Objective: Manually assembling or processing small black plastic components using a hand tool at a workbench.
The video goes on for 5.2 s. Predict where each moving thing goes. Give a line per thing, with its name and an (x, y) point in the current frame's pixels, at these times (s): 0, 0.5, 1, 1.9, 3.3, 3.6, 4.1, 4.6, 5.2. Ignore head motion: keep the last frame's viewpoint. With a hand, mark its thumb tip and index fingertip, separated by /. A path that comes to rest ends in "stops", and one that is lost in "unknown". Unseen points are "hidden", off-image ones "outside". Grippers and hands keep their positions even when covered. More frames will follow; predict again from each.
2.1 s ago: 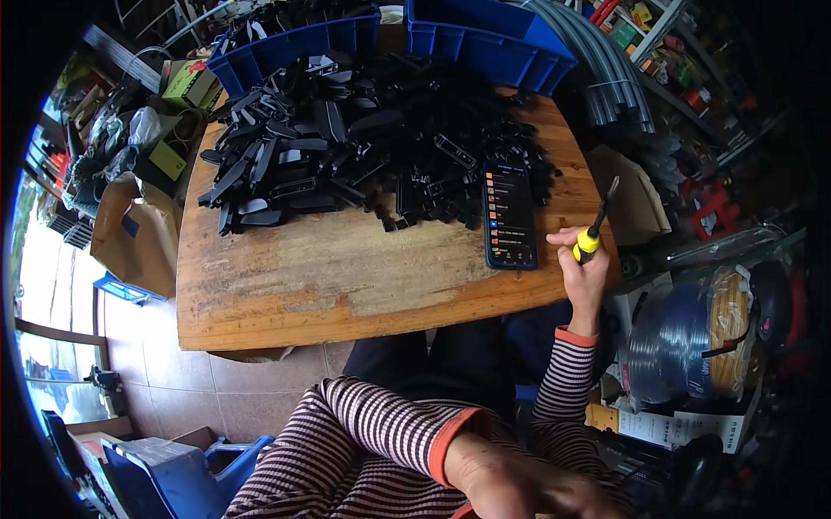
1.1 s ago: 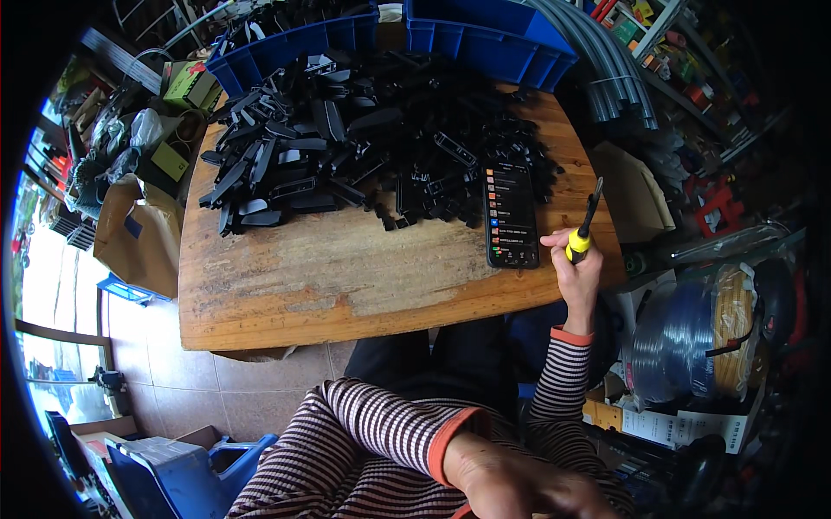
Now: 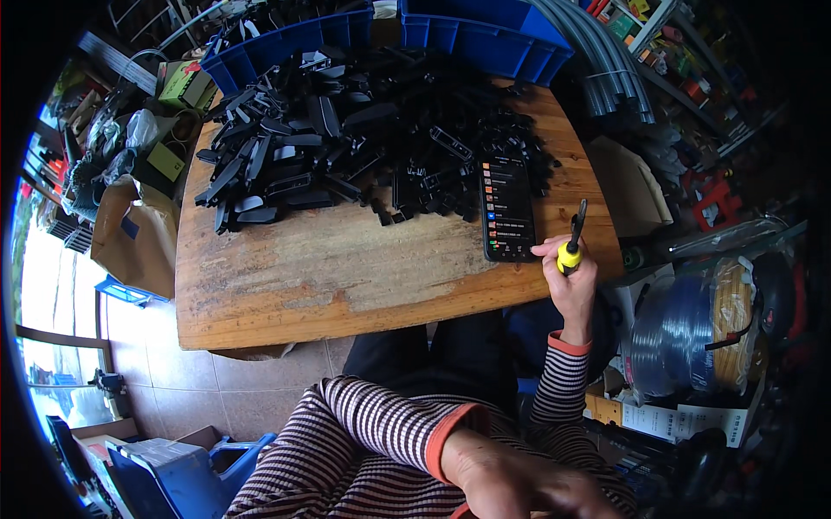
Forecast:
yellow-handled screwdriver: (570, 254) (568, 235) (543, 201) (597, 275) (591, 260) (580, 250) (460, 192) (435, 185) (408, 207)
smartphone: (506, 208) (506, 208) (506, 208) (506, 208) (585, 220) (580, 221) stops
long black plastic housing: hidden hidden hidden hidden (389, 272) (407, 278) (406, 259) (375, 237) (339, 258)
left hand: outside outside outside (444, 178)/(456, 151) (381, 296)/(384, 263) (403, 302)/(409, 270) (387, 293)/(411, 254) (354, 263)/(373, 231) (340, 282)/(340, 262)
right hand: (548, 258)/(544, 251) (536, 245)/(539, 231) (522, 220)/(525, 203) (563, 263)/(568, 256) (572, 256)/(607, 235) (572, 245)/(602, 225) (449, 199)/(462, 190) (428, 192)/(438, 184) (399, 220)/(400, 211)

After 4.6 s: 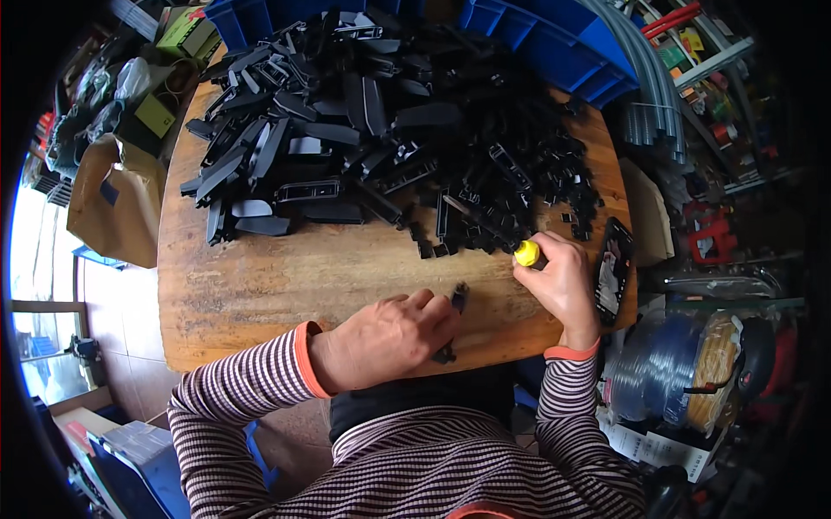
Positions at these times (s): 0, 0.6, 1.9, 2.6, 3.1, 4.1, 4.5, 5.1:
yellow-handled screwdriver: (526, 253) (500, 288) (418, 319) (540, 293) (451, 294) (506, 303) (497, 327) (493, 298)
long black plastic housing: (453, 318) (392, 343) (394, 348) (408, 336) (410, 383) (362, 426) (369, 404) (383, 360)
long black plastic housing: (377, 202) (377, 202) (377, 202) (377, 202) (377, 202) (377, 202) (434, 316) (448, 308)
left hand: (423, 346)/(452, 311) (400, 364)/(402, 339) (392, 378)/(396, 352) (406, 376)/(411, 353) (396, 370)/(413, 353) (363, 404)/(369, 385) (401, 391)/(425, 375) (436, 374)/(452, 356)
right hand: (517, 261)/(529, 252) (483, 298)/(486, 287) (410, 315)/(414, 307) (501, 268)/(489, 273) (427, 295)/(439, 281) (464, 306)/(468, 295) (455, 326)/(461, 315) (461, 297)/(475, 291)

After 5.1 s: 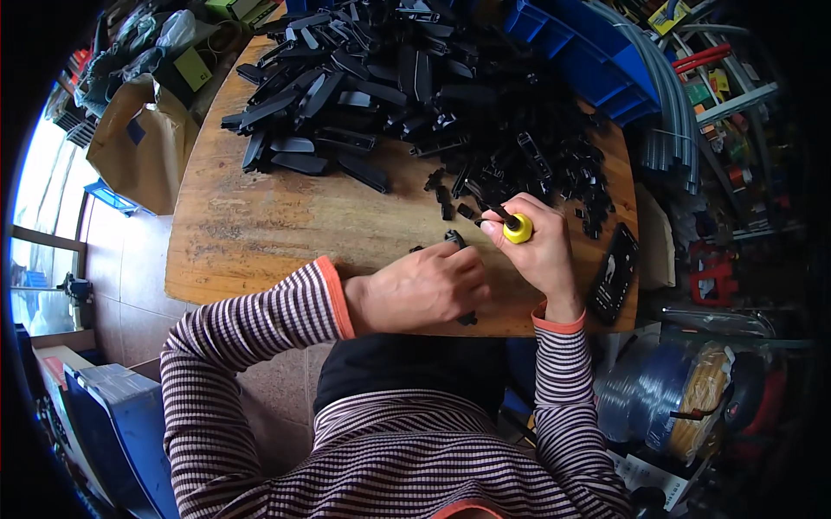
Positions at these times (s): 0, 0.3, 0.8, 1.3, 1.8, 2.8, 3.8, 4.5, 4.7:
yellow-handled screwdriver: (517, 227) (529, 223) (512, 238) (493, 241) (586, 205) (560, 213) (557, 249) (572, 264) (566, 256)
left hand: (451, 301)/(471, 284) (460, 300)/(483, 282) (448, 301)/(463, 279) (439, 303)/(452, 284) (461, 295)/(485, 279) unknown
right hand: (487, 222)/(500, 219) (499, 218)/(510, 214) (482, 233)/(491, 224) (467, 239)/(474, 230) (544, 192)/(549, 193) (558, 211)/(566, 203) (544, 248)/(555, 237) (549, 252)/(561, 249) (537, 248)/(551, 243)

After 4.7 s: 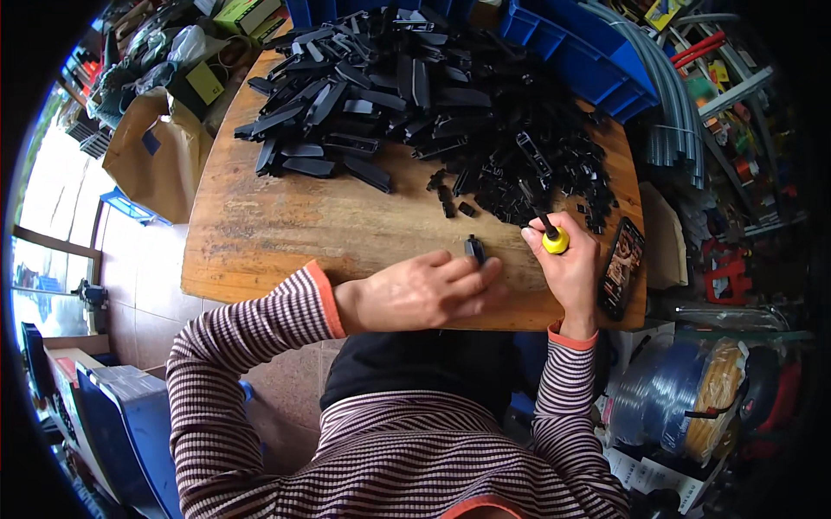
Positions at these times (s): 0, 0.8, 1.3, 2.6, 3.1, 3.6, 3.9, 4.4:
yellow-handled screwdriver: (554, 239) (544, 235) (557, 240) (477, 237) (572, 189) (573, 232) (547, 218) (554, 201)
long black plastic housing: (474, 263) (461, 256) (484, 254) (459, 246) (464, 243) hidden hidden hidden
long black plastic housing: hidden hidden hidden hidden hidden hidden (466, 220) (491, 253)
left hand: (453, 301)/(490, 282) (449, 299)/(489, 272) (465, 264)/(490, 248) (432, 290)/(458, 266) (449, 279)/(469, 265) (464, 192)/(474, 164) (476, 233)/(468, 207) (469, 269)/(499, 256)
right hand: (526, 232)/(540, 227) (515, 229)/(528, 224) (530, 232)/(540, 231) (473, 223)/(474, 218) (529, 163)/(529, 173) (552, 222)/(557, 222) (534, 221)/(543, 210) (544, 205)/(557, 197)

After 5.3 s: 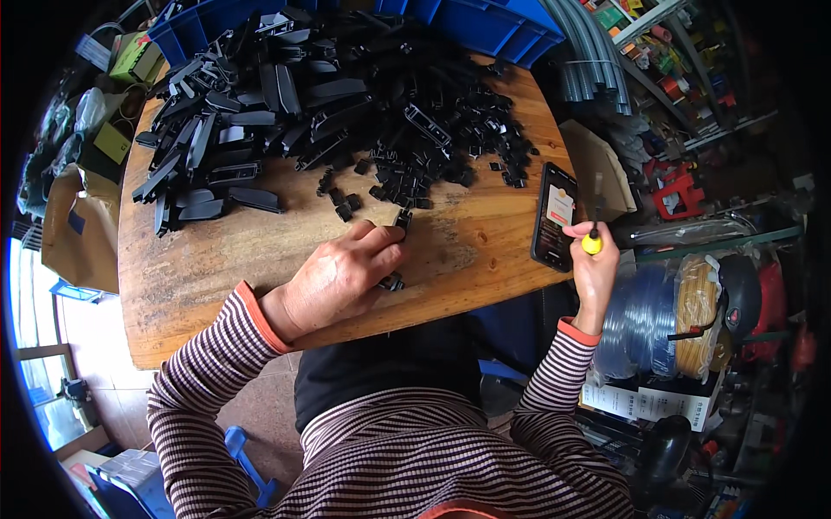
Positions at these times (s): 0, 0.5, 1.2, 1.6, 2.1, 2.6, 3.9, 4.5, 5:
yellow-handled screwdriver: (592, 243) (589, 237) (421, 199) (396, 207) (396, 223) (570, 251) (589, 244) (467, 209) (400, 222)
long black plastic housing: (397, 247) (391, 245) (370, 255) (359, 258) (355, 266) (378, 250) (388, 245) (368, 258) (355, 265)
left hand: (369, 282)/(400, 250) (365, 282)/(392, 250) (355, 303)/(379, 264) (353, 305)/(372, 270) (345, 307)/(359, 277) (366, 298)/(389, 262) (373, 297)/(398, 250) (361, 306)/(382, 272) (347, 306)/(363, 279)
right hand: (576, 241)/(576, 231) (572, 234)/(571, 226) (401, 203)/(417, 197) (385, 209)/(399, 199) (383, 224)/(377, 207) (546, 242)/(549, 231) (574, 238)/(574, 229) (438, 205)/(446, 203) (371, 225)/(376, 213)

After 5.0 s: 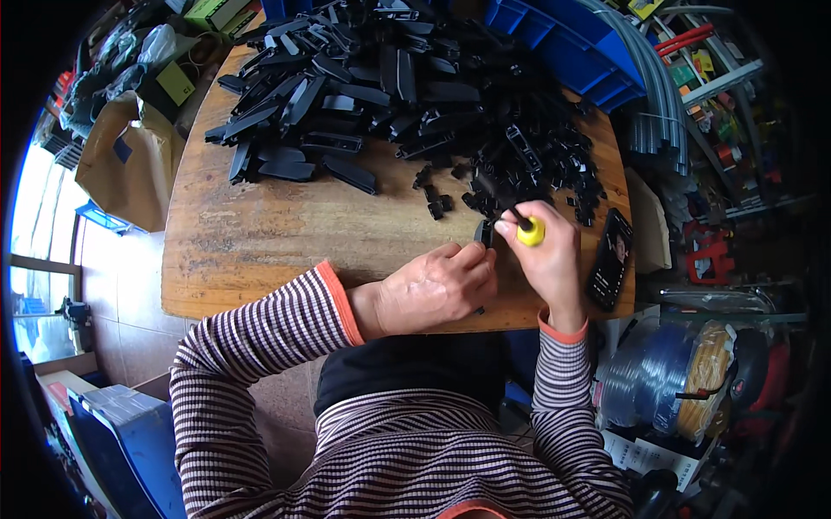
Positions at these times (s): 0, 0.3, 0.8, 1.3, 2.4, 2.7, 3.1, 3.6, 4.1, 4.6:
yellow-handled screwdriver: (530, 230) (509, 243) (546, 189) (630, 225) (548, 249) (522, 245) (498, 254) (538, 202) (528, 229) (545, 244)
long black plastic housing: (482, 257) (481, 259) (489, 260) (492, 274) hidden hidden hidden hidden hidden hidden
long black plastic housing: (348, 174) (348, 174) (348, 174) (348, 174) (478, 256) (476, 256) (473, 259) (476, 256) (440, 260) (592, 11)
left hand: (464, 293)/(487, 271) (467, 293)/(483, 276) (476, 297)/(496, 275) (486, 300)/(506, 283) (475, 320)/(497, 301) (453, 319)/(476, 297) (449, 316)/(470, 296) (460, 321)/(481, 300) (455, 287)/(484, 248) outside
right hand: (502, 226)/(511, 216) (500, 233)/(502, 224) (518, 181)/(520, 188) (583, 192)/(577, 201) (513, 241)/(523, 233) (491, 239)/(498, 228) (482, 243)/(483, 233) (495, 192)/(497, 193) (511, 234)/(517, 225) (542, 243)/(548, 226)

